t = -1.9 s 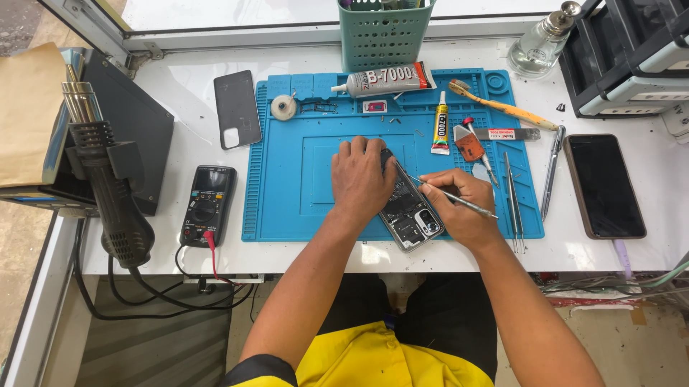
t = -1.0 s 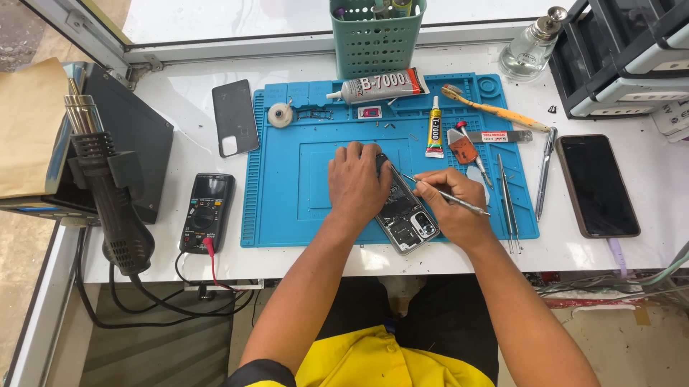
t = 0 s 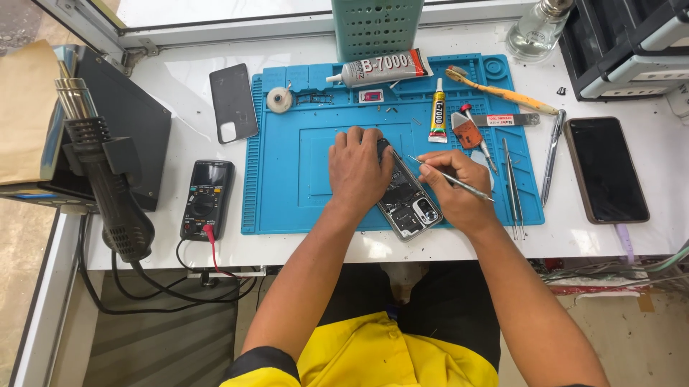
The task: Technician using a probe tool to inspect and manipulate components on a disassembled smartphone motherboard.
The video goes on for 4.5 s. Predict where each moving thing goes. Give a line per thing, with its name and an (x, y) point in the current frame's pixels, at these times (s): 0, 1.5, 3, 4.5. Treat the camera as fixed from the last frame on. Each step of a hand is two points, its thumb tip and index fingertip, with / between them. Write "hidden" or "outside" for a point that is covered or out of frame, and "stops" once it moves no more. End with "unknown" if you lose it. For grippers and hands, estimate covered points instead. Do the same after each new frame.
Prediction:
left hand: (388, 149)/(379, 139) (387, 151)/(379, 140) (388, 150)/(380, 139) (371, 119)/(374, 145)
right hand: (422, 164)/(425, 167) (412, 172)/(417, 172) (413, 165)/(417, 165) (436, 158)/(438, 164)

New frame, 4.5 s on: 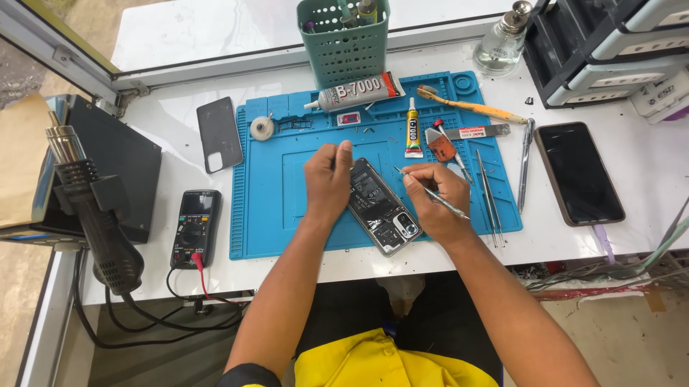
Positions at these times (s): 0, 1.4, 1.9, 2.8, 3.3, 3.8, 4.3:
thin silver metal probe tool: (434, 195) (464, 196) (476, 203) (469, 205) (441, 199) (444, 198) (450, 199)
left hand: (344, 142)/(350, 165) (391, 185)/(400, 181) (411, 182)/(400, 181) (384, 282)/(397, 281) (344, 162)/(351, 151) (371, 157)/(369, 169) (368, 278)/(379, 276)
right hand: (407, 174)/(410, 179) (442, 165)/(441, 169) (458, 169)/(459, 174) (445, 175)/(446, 178) (419, 173)/(423, 175) (423, 171)/(425, 175) (426, 175)/(431, 176)

